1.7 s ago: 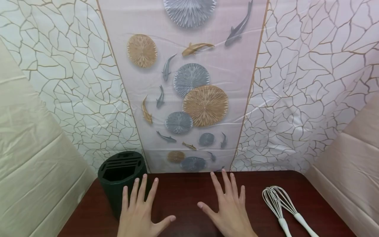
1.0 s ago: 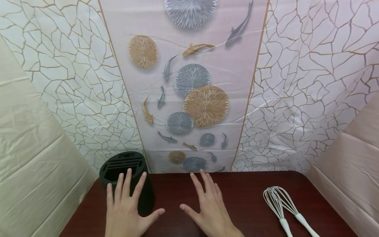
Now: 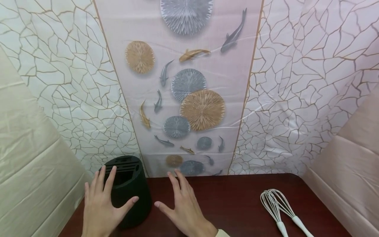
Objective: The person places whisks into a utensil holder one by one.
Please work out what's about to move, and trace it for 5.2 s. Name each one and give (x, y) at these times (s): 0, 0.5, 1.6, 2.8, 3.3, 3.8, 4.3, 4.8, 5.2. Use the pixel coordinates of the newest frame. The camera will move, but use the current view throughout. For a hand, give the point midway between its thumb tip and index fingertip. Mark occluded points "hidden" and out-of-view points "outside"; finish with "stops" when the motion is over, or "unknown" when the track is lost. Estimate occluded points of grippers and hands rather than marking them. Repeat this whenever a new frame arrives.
dark green utensil holder: (127, 191) (127, 191) (123, 191) (129, 192) (138, 192) (148, 192) (156, 191) (164, 192) (168, 191)
left hand: (132, 180) (119, 170) (119, 172) (127, 172) (136, 173) (146, 172) (154, 171) (162, 170) (167, 170)
right hand: (166, 185) (153, 179) (137, 174) (139, 175) (149, 176) (158, 176) (166, 175) (174, 174) (178, 174)

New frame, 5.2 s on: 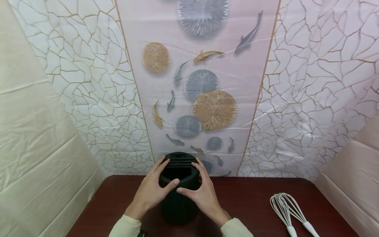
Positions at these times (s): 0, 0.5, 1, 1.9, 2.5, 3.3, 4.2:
dark green utensil holder: (179, 188) (186, 188) (194, 187) (206, 187) stops
left hand: (177, 168) (185, 168) (191, 167) unknown
right hand: (189, 172) (196, 172) (203, 172) (217, 173) (221, 173) (222, 173) (235, 172)

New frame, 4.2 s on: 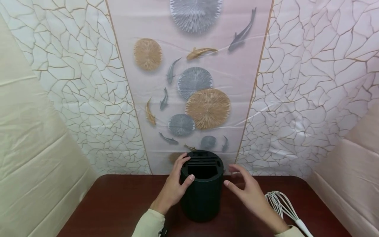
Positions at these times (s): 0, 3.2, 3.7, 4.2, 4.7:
white whisk: (280, 214) hidden (261, 198) (254, 184) (248, 172)

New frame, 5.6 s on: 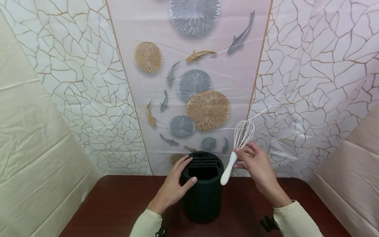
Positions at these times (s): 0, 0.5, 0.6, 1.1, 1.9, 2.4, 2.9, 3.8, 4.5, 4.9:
white whisk: (235, 151) (228, 145) (227, 144) (215, 156) (210, 167) (209, 172) (210, 174) stops
right hand: (240, 145) (235, 136) (233, 135) (218, 148) (218, 153) (216, 158) (216, 159) (210, 162) (211, 164) (209, 166)

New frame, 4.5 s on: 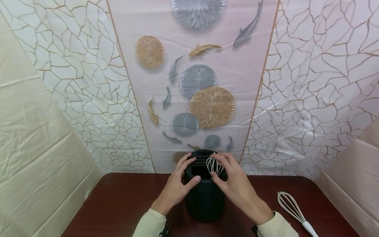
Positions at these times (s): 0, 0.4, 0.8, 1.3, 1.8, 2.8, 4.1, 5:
white whisk: (214, 175) (213, 175) (213, 175) (212, 170) (213, 162) (201, 169) (201, 175) (202, 177)
right hand: (215, 164) (213, 165) (213, 167) (214, 158) (218, 148) (209, 156) (204, 164) (247, 163)

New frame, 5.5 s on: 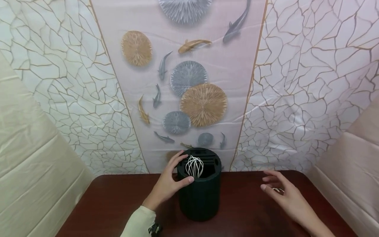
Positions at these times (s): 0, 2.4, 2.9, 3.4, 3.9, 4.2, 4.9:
white whisk: (281, 193) hidden hidden hidden (281, 196) (276, 188) (256, 173)

